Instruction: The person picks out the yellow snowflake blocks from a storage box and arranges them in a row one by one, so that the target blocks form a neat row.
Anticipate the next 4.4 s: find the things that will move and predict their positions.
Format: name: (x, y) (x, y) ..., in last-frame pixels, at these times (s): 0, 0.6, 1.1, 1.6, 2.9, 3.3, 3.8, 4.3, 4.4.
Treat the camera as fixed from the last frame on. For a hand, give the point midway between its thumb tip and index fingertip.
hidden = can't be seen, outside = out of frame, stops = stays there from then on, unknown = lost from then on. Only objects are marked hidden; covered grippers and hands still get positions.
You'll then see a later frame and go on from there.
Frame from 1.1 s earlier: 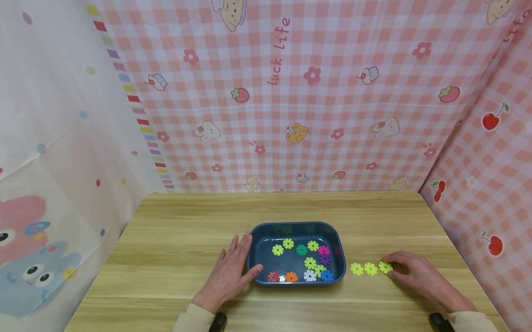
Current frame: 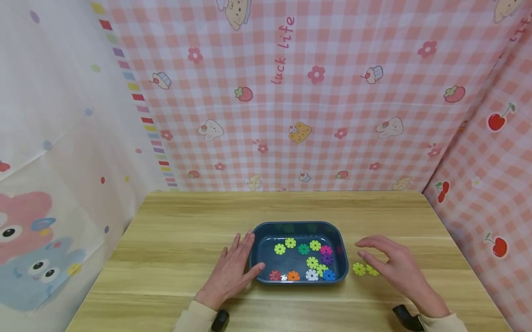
yellow snowflake block: (280, 249) (280, 249) (280, 249) (280, 249) (284, 260) (283, 259) (285, 256) (291, 252) (293, 252)
right hand: (351, 246) (306, 246) (283, 245) (275, 248) (279, 257) (278, 257) (281, 255) (286, 251) (289, 250)

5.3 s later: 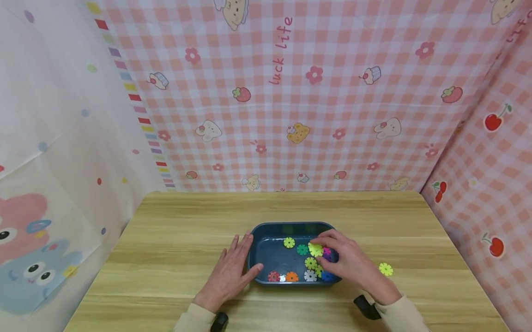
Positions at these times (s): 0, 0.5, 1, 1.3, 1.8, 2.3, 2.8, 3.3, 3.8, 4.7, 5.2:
yellow snowflake block: (316, 249) (333, 249) (348, 250) (361, 250) (379, 253) (393, 258) (400, 261) (402, 263) (400, 266) stops
right hand: (310, 248) (326, 247) (341, 247) (353, 248) (371, 252) (384, 255) (390, 257) (392, 260) (390, 262) (387, 260) (378, 248)

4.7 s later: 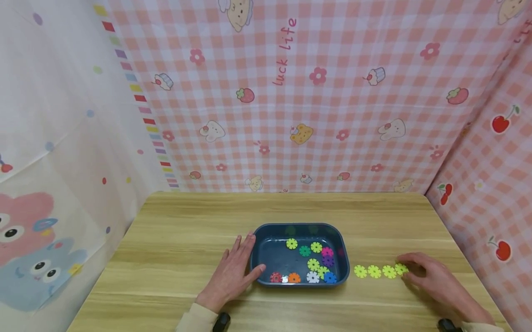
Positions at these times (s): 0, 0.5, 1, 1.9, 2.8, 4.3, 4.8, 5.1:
right hand: (390, 262) (381, 250) (344, 244) (296, 243) (286, 246) (287, 242) (285, 247) (284, 250)

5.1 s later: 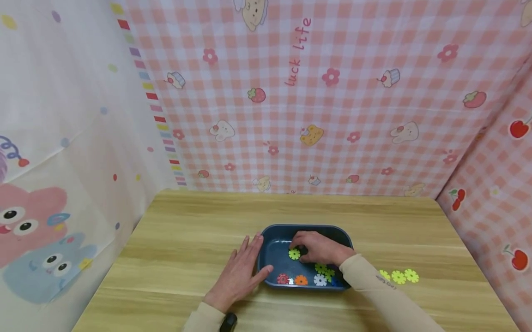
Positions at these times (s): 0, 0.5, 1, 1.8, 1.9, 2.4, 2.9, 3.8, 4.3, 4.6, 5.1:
yellow snowflake block: (294, 254) (295, 254) (297, 246) (310, 240) (313, 239) (326, 241) (341, 242) (369, 244) (388, 246) (400, 250) (414, 258)
right hand: (291, 251) (292, 251) (295, 244) (307, 237) (310, 237) (322, 239) (336, 239) (362, 240) (380, 242) (392, 246) (406, 253)

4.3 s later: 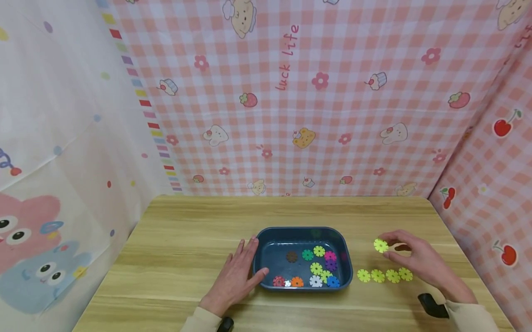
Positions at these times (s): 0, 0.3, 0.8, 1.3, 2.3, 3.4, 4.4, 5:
yellow snowflake block: (381, 245) (392, 249) (406, 256) (417, 263) (419, 271) stops
right hand: (373, 241) (385, 245) (399, 252) (409, 259) (411, 267) (406, 254) (350, 255) (340, 254)

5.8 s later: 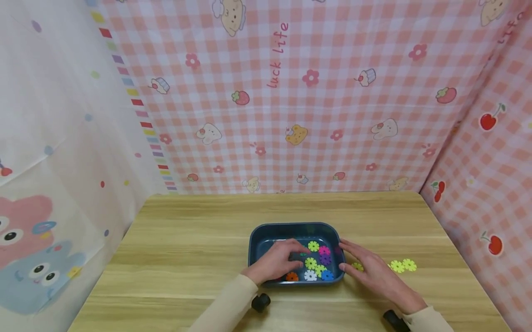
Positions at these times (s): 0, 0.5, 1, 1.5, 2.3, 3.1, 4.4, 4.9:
yellow snowflake block: (313, 246) (313, 246) (313, 246) (313, 246) (313, 246) (311, 247) (300, 252) (300, 248)
left hand: (304, 254) (309, 257) (309, 262) (309, 261) (275, 246) unknown

